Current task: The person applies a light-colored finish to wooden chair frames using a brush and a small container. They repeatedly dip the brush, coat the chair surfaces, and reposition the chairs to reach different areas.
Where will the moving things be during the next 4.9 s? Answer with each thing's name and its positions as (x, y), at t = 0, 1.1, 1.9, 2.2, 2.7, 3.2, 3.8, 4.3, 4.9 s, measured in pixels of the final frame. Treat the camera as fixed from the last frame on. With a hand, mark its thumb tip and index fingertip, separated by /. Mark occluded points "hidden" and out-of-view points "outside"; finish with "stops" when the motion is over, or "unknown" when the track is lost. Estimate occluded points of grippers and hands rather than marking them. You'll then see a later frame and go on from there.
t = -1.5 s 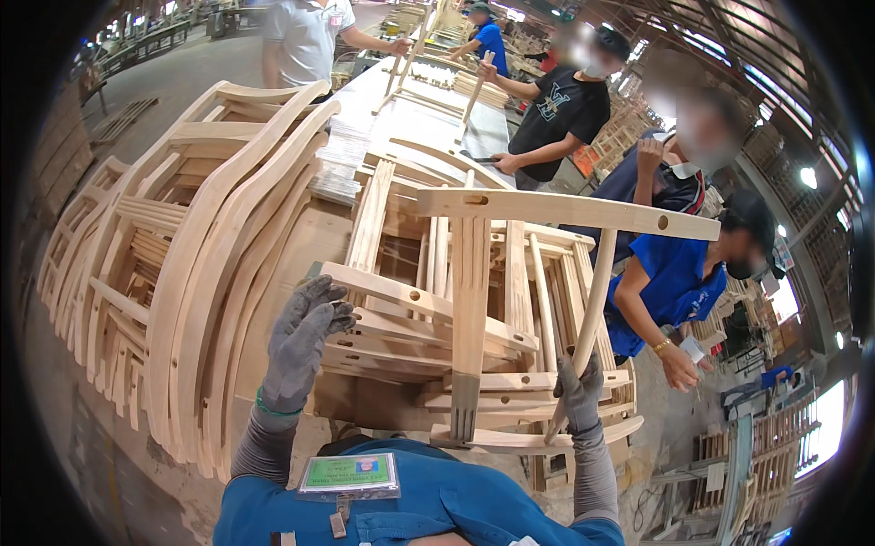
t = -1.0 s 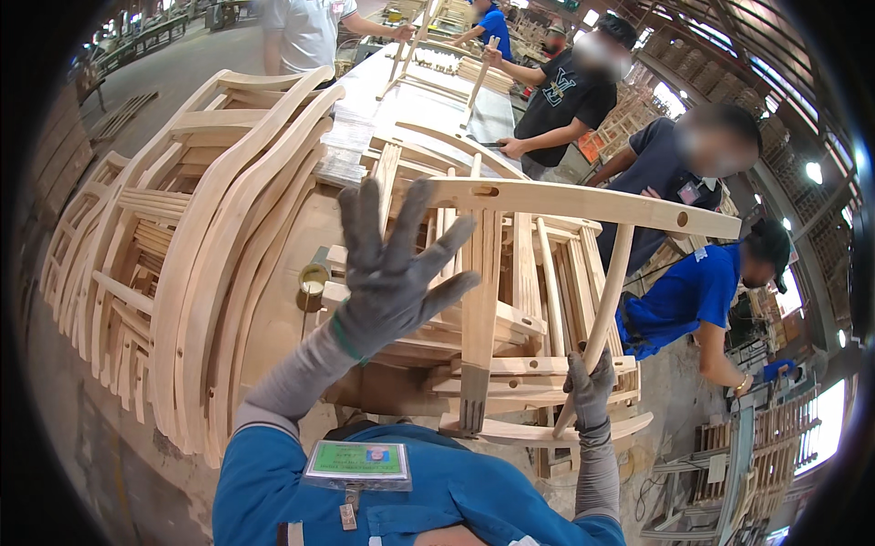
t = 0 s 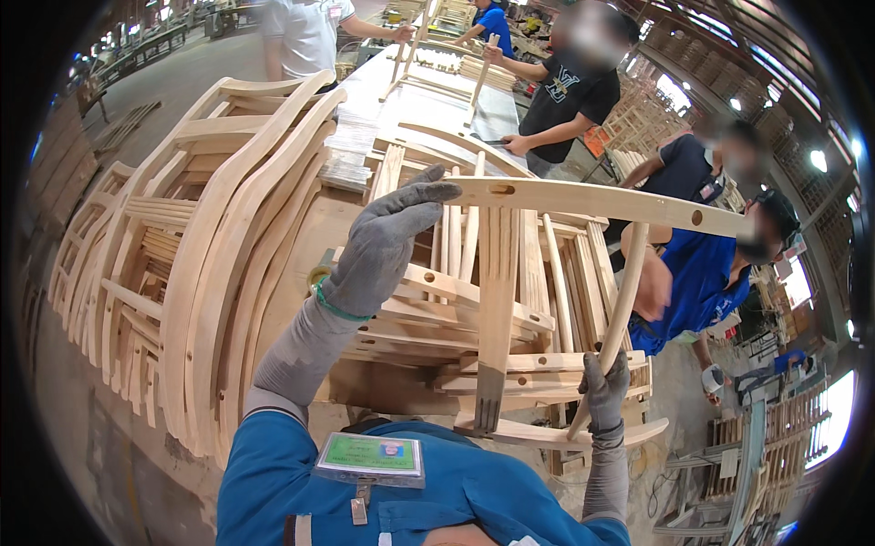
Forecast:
small wooden chair frame with two legs and two crossbars: (558, 311) (748, 414) (719, 540) (719, 540) (719, 540) (719, 540) (719, 540) (719, 540) hidden
left hand: (431, 212)/(453, 194) (383, 208)/(396, 172) (471, 220)/(476, 188) (463, 213)/(470, 181) (386, 207)/(388, 169) (331, 223)/(355, 203) (366, 248)/(392, 231) (463, 370)/(490, 368) (416, 485)/(447, 496)
right hand: (590, 355)/(599, 349) (758, 427)/(751, 430) outside outside outside (564, 519)/(546, 518) (517, 521)/(500, 519) outside outside

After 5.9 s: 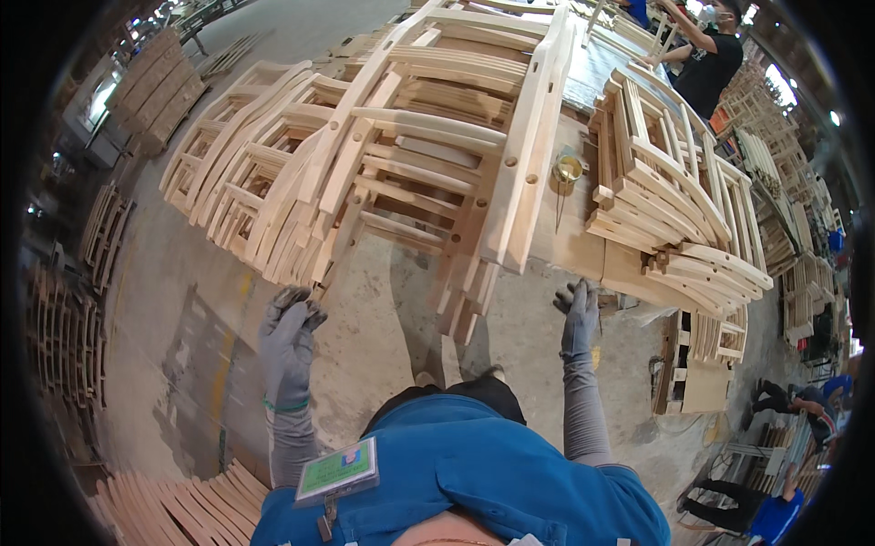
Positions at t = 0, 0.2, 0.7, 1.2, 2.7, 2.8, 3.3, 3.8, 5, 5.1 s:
round glue cup with flat metal base plate: (566, 169) (566, 169) (566, 169) (566, 169) (566, 169) (566, 169) (566, 169) hidden (610, 207) (626, 215)
thin wooden applicator brush: (559, 205) (559, 205) (559, 205) (559, 205) (559, 205) (559, 205) (558, 195) hidden (709, 392) (720, 409)
left hand: (296, 308)/(292, 288) (259, 304)/(259, 296) (237, 207)/(275, 198) (292, 156)/(342, 154) (545, 241)/(513, 203) (544, 237)/(512, 199) (527, 232)/(514, 216) (563, 145)/(558, 132) (636, 200)/(633, 192) (658, 208)/(655, 200)
right hand: (583, 286)/(580, 280) (582, 235)/(584, 224) (549, 192)/(559, 187) (533, 236)/(549, 220) (618, 296)/(612, 293) (601, 277)/(596, 275) (550, 223)/(548, 208) (579, 263)/(579, 259) (707, 381)/(711, 382) (718, 399)/(722, 399)

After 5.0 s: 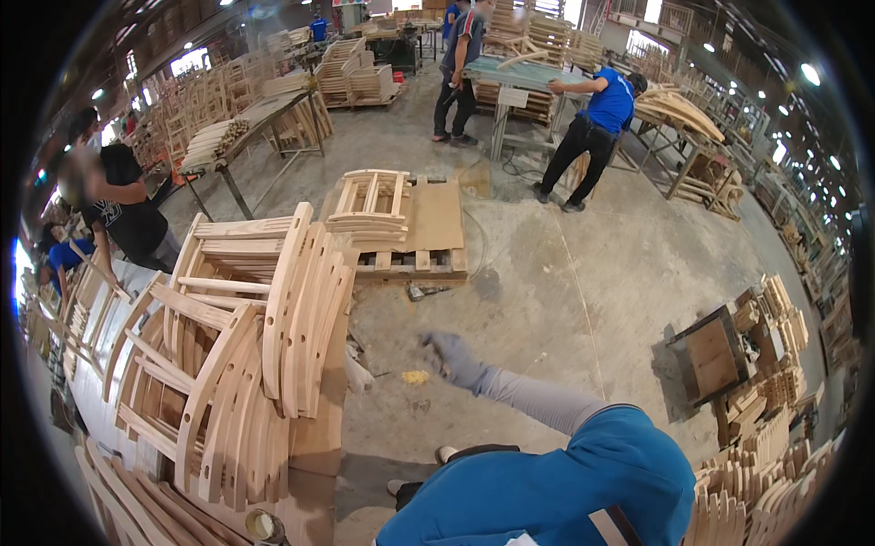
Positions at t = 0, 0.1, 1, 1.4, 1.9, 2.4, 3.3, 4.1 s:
round glue cup with flat metal base plate: (264, 526) (267, 527) (220, 511) (213, 501) (230, 521) (240, 526) (239, 534) (242, 536)
thin wooden applicator brush: (435, 349) (456, 330) (488, 332) (505, 314) (503, 301) (502, 310) (492, 322) (495, 328)
left hand: (245, 501)/(237, 486) (245, 491)/(236, 474) (225, 488)/(219, 456) (207, 499)/(200, 463) (215, 533)/(203, 498) outside/(198, 509) (229, 545)/(221, 511) outside/(225, 512)
right hand: (421, 355)/(423, 343) (444, 337)/(444, 324) (479, 326)/(478, 311) (498, 309)/(500, 298) (499, 304)/(501, 298) (498, 307)/(497, 304) (484, 319)/(482, 315) (487, 326)/(485, 319)

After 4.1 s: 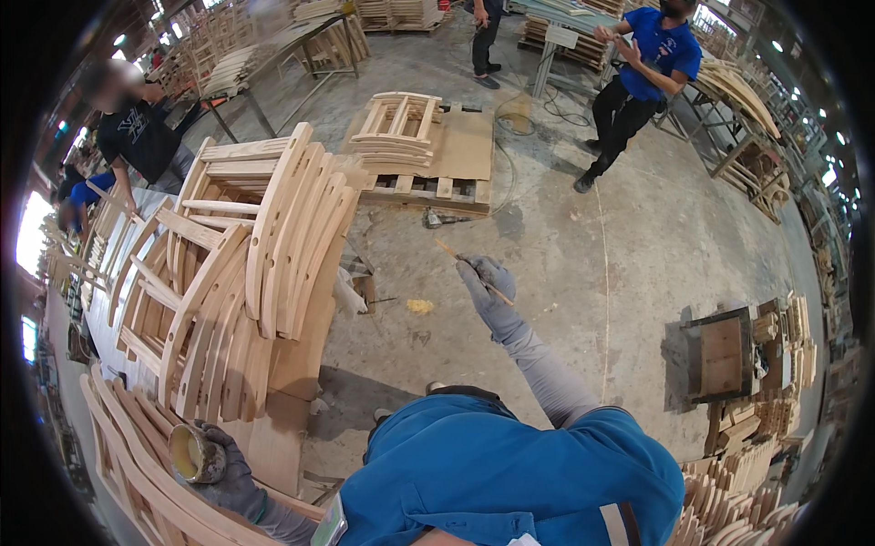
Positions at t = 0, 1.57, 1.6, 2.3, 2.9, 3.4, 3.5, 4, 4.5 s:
round glue cup with flat metal base plate: (195, 455) outside outside outside outside outside outside outside outside
thin wooden applicator brush: (476, 273) (256, 476) (256, 482) outside outside outside outside (206, 515) (206, 513)
left hand: (182, 464)/(183, 430) outside outside outside outside outside outside outside outside
right hand: (465, 269)/(465, 261) (262, 480)/(247, 474) (261, 486)/(246, 481) outside outside outside outside (204, 516)/(206, 513) (206, 517)/(216, 515)

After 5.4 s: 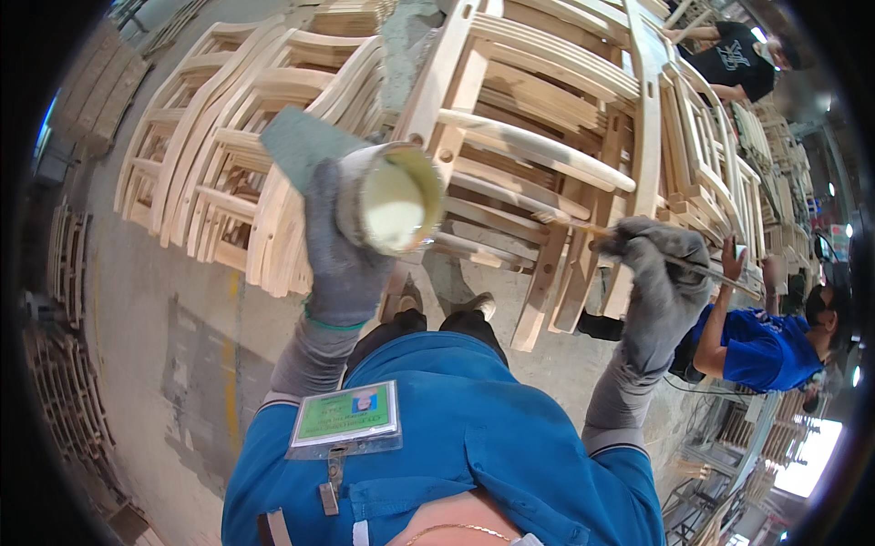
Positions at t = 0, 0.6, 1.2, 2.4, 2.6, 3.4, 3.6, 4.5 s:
round glue cup with flat metal base plate: (386, 197) (336, 196) (321, 202) (322, 198) (350, 186) (390, 159) (374, 144) (296, 186)
thin wooden applicator brush: (656, 254) (506, 287) (479, 89) (496, 86) (531, 147) (530, 247) (513, 198) outside
left hand: (338, 205)/(342, 155) (331, 222)/(281, 168) (294, 212)/(288, 182) (304, 205)/(283, 173) (279, 182)/(326, 147) (349, 174)/(339, 120) (325, 151)/(332, 108) (259, 188)/(269, 162)
right hand: (638, 246)/(648, 241) (515, 324)/(531, 293) (462, 91)/(466, 88) (459, 107)/(461, 97) (492, 156)/(508, 132) (515, 261)/(534, 236) (533, 212)/(541, 201) outside

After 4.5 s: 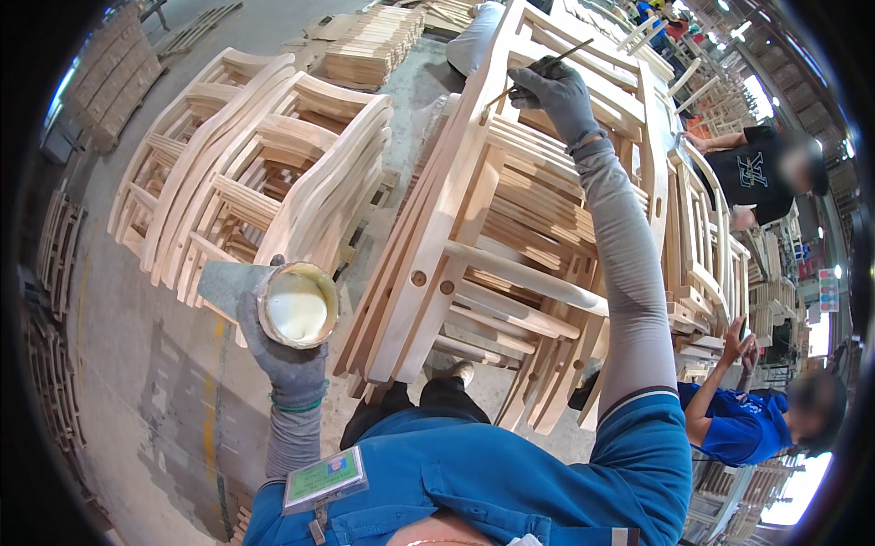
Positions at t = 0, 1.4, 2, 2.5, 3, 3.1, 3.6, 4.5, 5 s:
round glue cup with flat metal base plate: (295, 304) (386, 318) (423, 305) (333, 286) (316, 290) (320, 291) (295, 310) (238, 331) (277, 344)
thin wooden applicator brush: (539, 72) (517, 417) (545, 390) (696, 181) (674, 182) (675, 175) (680, 185) (698, 407) (654, 418)
left hand: (258, 305)/(267, 272) (315, 330)/(326, 254) (437, 333)/(350, 283) (333, 301)/(286, 264) (281, 294)/(278, 260) (288, 297)/(283, 262) (247, 318)/(265, 276) (201, 350)/(236, 291) (232, 371)/(258, 309)
right hand: (515, 71)/(517, 78) (496, 437)/(505, 418) (549, 405)/(555, 384) (685, 170)/(686, 176) (663, 183)/(670, 181) (665, 173)/(670, 170) (665, 186)/(672, 184) (697, 402)/(705, 393) (648, 403)/(654, 395)

